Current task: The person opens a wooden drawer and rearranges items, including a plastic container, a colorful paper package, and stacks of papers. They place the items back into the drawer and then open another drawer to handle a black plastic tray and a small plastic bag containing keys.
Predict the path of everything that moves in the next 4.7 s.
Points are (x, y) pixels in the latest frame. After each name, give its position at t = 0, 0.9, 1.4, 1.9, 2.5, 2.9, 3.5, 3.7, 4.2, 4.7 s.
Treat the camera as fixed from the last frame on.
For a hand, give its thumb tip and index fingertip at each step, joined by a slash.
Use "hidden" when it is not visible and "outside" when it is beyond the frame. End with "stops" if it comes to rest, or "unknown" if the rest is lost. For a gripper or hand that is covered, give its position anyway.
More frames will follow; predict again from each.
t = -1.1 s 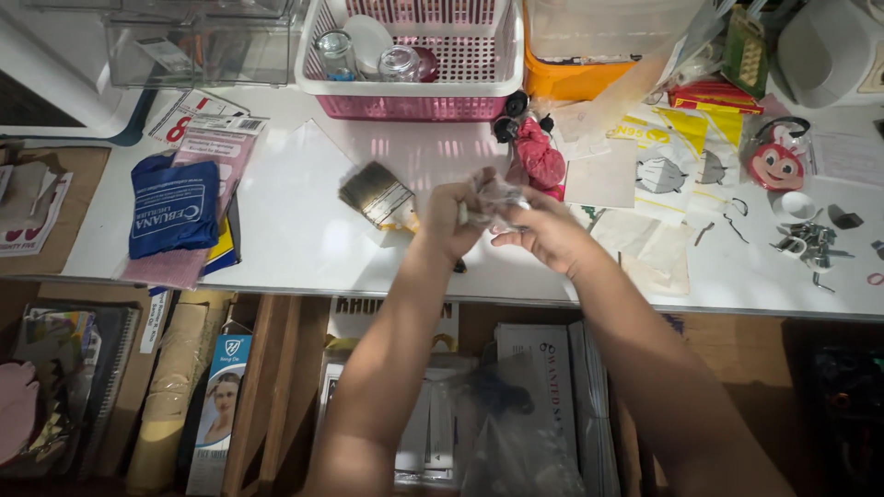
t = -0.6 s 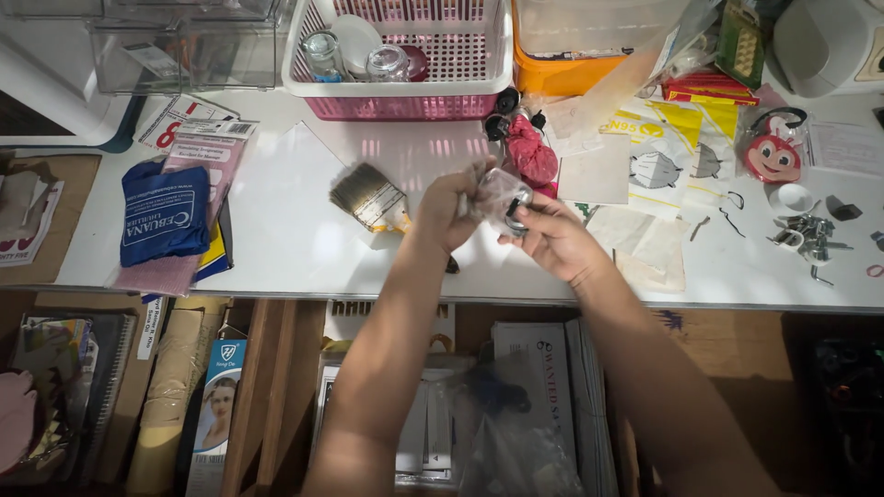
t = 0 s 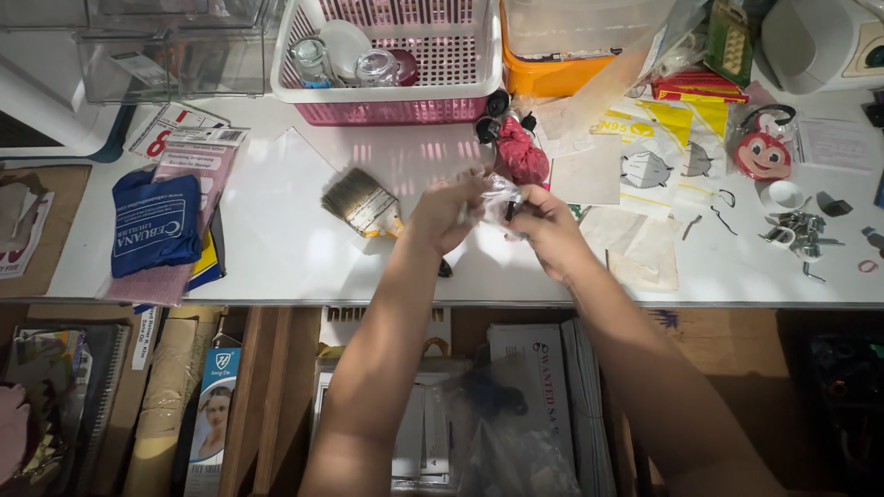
small clear plastic bag: (495, 197) (470, 186) (433, 172) (397, 159) stops
black and silver bottle pourer: (512, 207) (525, 182) (533, 183) (573, 164) (589, 176) (588, 175) (573, 181) (601, 168) (535, 162) (550, 151)
crumpled pink-red plastic wrapper: (521, 152) (521, 152) (502, 157) (541, 139) (546, 158) (549, 172) (508, 195) stops
left hand: (488, 190)/(485, 172) (447, 177)/(446, 163) (477, 169)/(472, 141) (522, 175)/(511, 151) (542, 174)/(527, 179) (528, 155)/(528, 176) (496, 168)/(482, 188) (484, 146)/(486, 134) (491, 148)/(492, 138) (472, 138)/(470, 128)
right hand: (503, 226)/(507, 195) (535, 172)/(533, 172) (513, 181)/(519, 175) (578, 149)/(568, 162) (591, 167)/(567, 179) (593, 174)/(571, 183) (596, 164)/(605, 181) (570, 157)/(593, 157) (541, 174)/(529, 143) (548, 153)/(543, 136)

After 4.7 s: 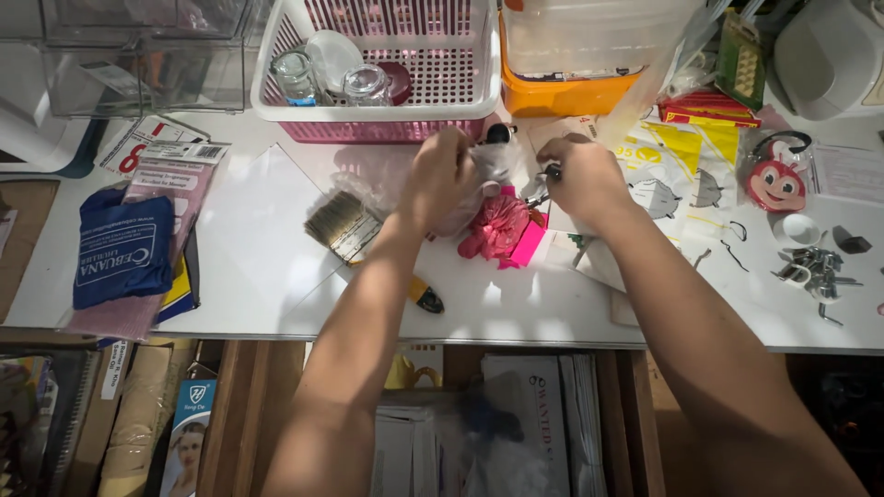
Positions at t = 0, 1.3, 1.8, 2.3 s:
black and silver bottle pourer: (550, 174) hidden (516, 158) (532, 166)
bunch of black and silver bottle pourers: (492, 155) (489, 168) (472, 160) (428, 136)
left hand: (466, 161)/(464, 151) (468, 197)/(485, 161) (475, 187)/(474, 153) (435, 128)/(429, 118)
right hand: (548, 176)/(542, 158) (528, 180)/(523, 140) (516, 175)/(516, 135) (550, 97)/(527, 125)

